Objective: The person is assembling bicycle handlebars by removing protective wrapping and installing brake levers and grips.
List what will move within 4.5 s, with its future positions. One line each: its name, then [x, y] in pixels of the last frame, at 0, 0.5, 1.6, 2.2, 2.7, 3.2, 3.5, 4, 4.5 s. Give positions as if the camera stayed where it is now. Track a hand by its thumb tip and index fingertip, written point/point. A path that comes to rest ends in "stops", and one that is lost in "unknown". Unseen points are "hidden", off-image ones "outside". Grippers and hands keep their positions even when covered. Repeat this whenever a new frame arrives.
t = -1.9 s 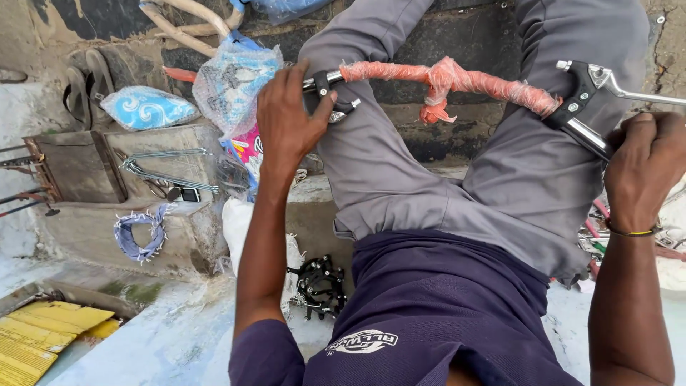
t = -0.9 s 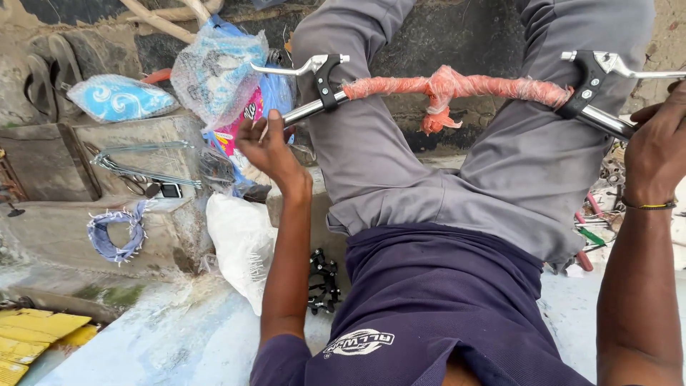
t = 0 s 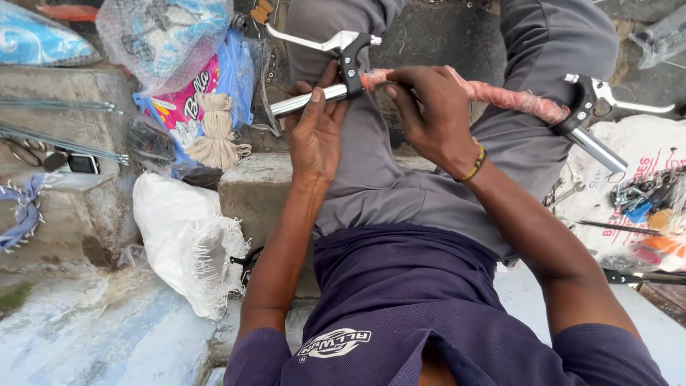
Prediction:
handlebar with orange wrapping and brake levers: [456, 84] [453, 83] [436, 91] [393, 61] [390, 76] [433, 84] stops
black rubber grip: [665, 45] [665, 45] hidden hidden hidden hidden [684, 246] [573, 194] [498, 158]
black rubber grip: [659, 32] [659, 32] hidden hidden hidden hidden [674, 238] [554, 199] [472, 173]
clear plastic grip bag: [661, 39] [661, 39] hidden hidden [606, 102] [598, 167] [590, 243] [469, 204] [450, 218]
left hand: [319, 95]/[307, 89] [319, 93]/[310, 89] [309, 97]/[303, 95] [263, 68]/[272, 75] outside [445, 27]/[436, 11] [647, 261]/outside [511, 158]/[498, 172] [483, 129]/[503, 149]
right hand: [393, 90]/[395, 79] [367, 78]/[361, 67] [606, 173]/[598, 174] [599, 143]/[572, 141] [647, 103]/[635, 106] outside [685, 256]/outside [515, 191]/[530, 194] [508, 218]/[507, 209]

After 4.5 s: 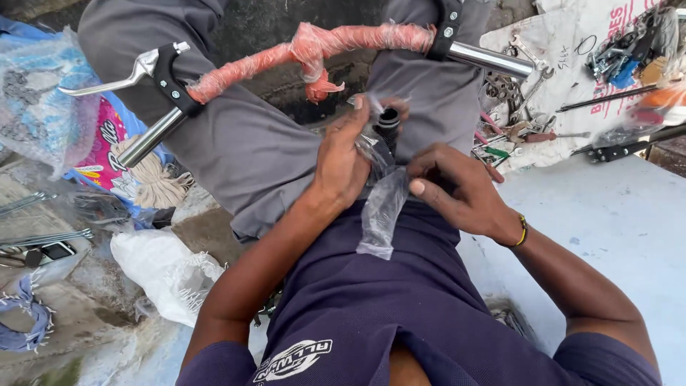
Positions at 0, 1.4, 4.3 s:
black rubber grip: [388, 123] [471, 154] [324, 135]
black rubber grip: [370, 148] [398, 178] hidden
clear plastic grip bag: [383, 193] [418, 161] hidden
left hand: [356, 98]/[391, 110] [384, 152]/[412, 134] [224, 302]/[219, 311]
right hand: [417, 191]/[418, 177] [438, 148]/[446, 146] [346, 152]/[342, 124]

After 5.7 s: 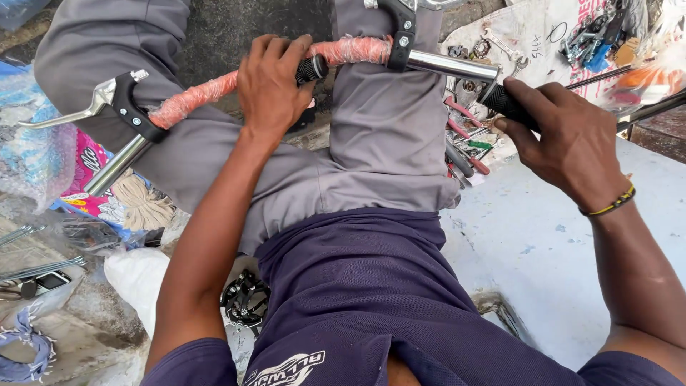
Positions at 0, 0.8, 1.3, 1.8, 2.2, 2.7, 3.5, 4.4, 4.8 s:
handlebar with orange wrapping and brake levers: [281, 62] [278, 71] [277, 62] [285, 51] [274, 62] [269, 68] [276, 76] [272, 76] [260, 70]
black rubber grip: [520, 110] [533, 96] [517, 89] [520, 67] [512, 52] [516, 13] outside outside outside
black rubber grip: [303, 72] [308, 85] [300, 78] [307, 64] [294, 54] [289, 52] [297, 56] [295, 55] [279, 51]
pliers with pink-red handles: [460, 116] [460, 116] [460, 116] [464, 97] [548, 71] [641, 79] [520, 39] outside outside
left hand: [311, 81]/[307, 39] [304, 88]/[303, 47] [297, 84]/[299, 38] [324, 72]/[312, 42] [316, 61]/[296, 42] [304, 64]/[286, 47] [308, 67]/[295, 53] [302, 66]/[286, 46] [293, 53]/[274, 40]
right hand: [493, 129]/[504, 85] [511, 101]/[504, 80] [516, 65]/[490, 64] [464, 110]/[482, 93] [531, 89]/[530, 70] [606, 65]/[597, 65] [478, 65]/[486, 46] [663, 47]/[649, 50] outside

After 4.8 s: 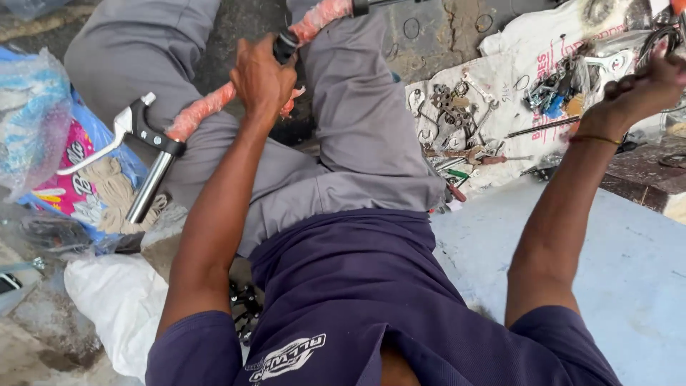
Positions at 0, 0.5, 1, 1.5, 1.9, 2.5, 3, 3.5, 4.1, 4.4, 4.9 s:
handlebar with orange wrapping and brake levers: [263, 62] [273, 66] [268, 71] [271, 71] [268, 61] [264, 62] [276, 65] [271, 64] [268, 64] [276, 68] [275, 68]
black rubber grip: outside outside outside outside outside [440, 14] outside [450, 7] [441, 9] [442, 20] [438, 21]
black rubber grip: [282, 49] [291, 51] [288, 55] [293, 56] [289, 45] [286, 46] [297, 46] [292, 48] [292, 46] [298, 52] [296, 51]
pliers with pink-red handles: [665, 59] [678, 60] outside outside [540, 33] [536, 47] [496, 51] [587, 83] [484, 53] outside [618, 39]
left hand: [295, 53]/[278, 38] [302, 59]/[285, 42] [297, 64]/[287, 51] [300, 64]/[288, 46] [296, 53]/[288, 40] [294, 55]/[283, 42] [309, 56]/[292, 43] [301, 59]/[287, 45] [301, 57]/[288, 43] [310, 61]/[296, 47] [309, 65]/[291, 49]
right hand: [642, 61]/[660, 52] outside [674, 58]/outside [618, 43]/[642, 32] [500, 80]/[520, 55] [506, 87]/[523, 69] [454, 93]/[461, 81] [604, 86]/[561, 77] [531, 67]/[524, 65] [620, 69]/[644, 53] [561, 60]/[588, 44]

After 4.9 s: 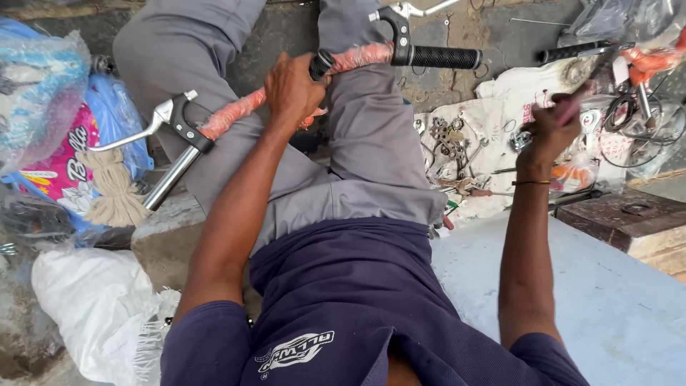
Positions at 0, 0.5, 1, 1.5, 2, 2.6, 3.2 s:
handlebar with orange wrapping and brake levers: [296, 77] [295, 79] [306, 62] [315, 66] [312, 61] [308, 60] [304, 63]
black rubber grip: [445, 58] [439, 61] [446, 83] [457, 81] [473, 80] [464, 23] [466, 15]
black rubber grip: [318, 65] [318, 66] [333, 63] [345, 66] [344, 59] [330, 51] [327, 49]
pliers with pink-red handles: [582, 91] [493, 85] [512, 80] [460, 78] [449, 75] [483, 56] [579, 95]
left hand: [328, 79]/[314, 63] [327, 79]/[312, 58] [330, 77]/[328, 52] [342, 82]/[340, 50] [336, 71]/[339, 45] [340, 61]/[327, 40] [340, 59]/[326, 45]
right hand: [538, 104]/[558, 94] [457, 109]/[472, 108] [522, 111]/[522, 81] [481, 116]/[486, 82] [445, 109]/[452, 87] [495, 96]/[499, 55] [546, 125]/[564, 96]

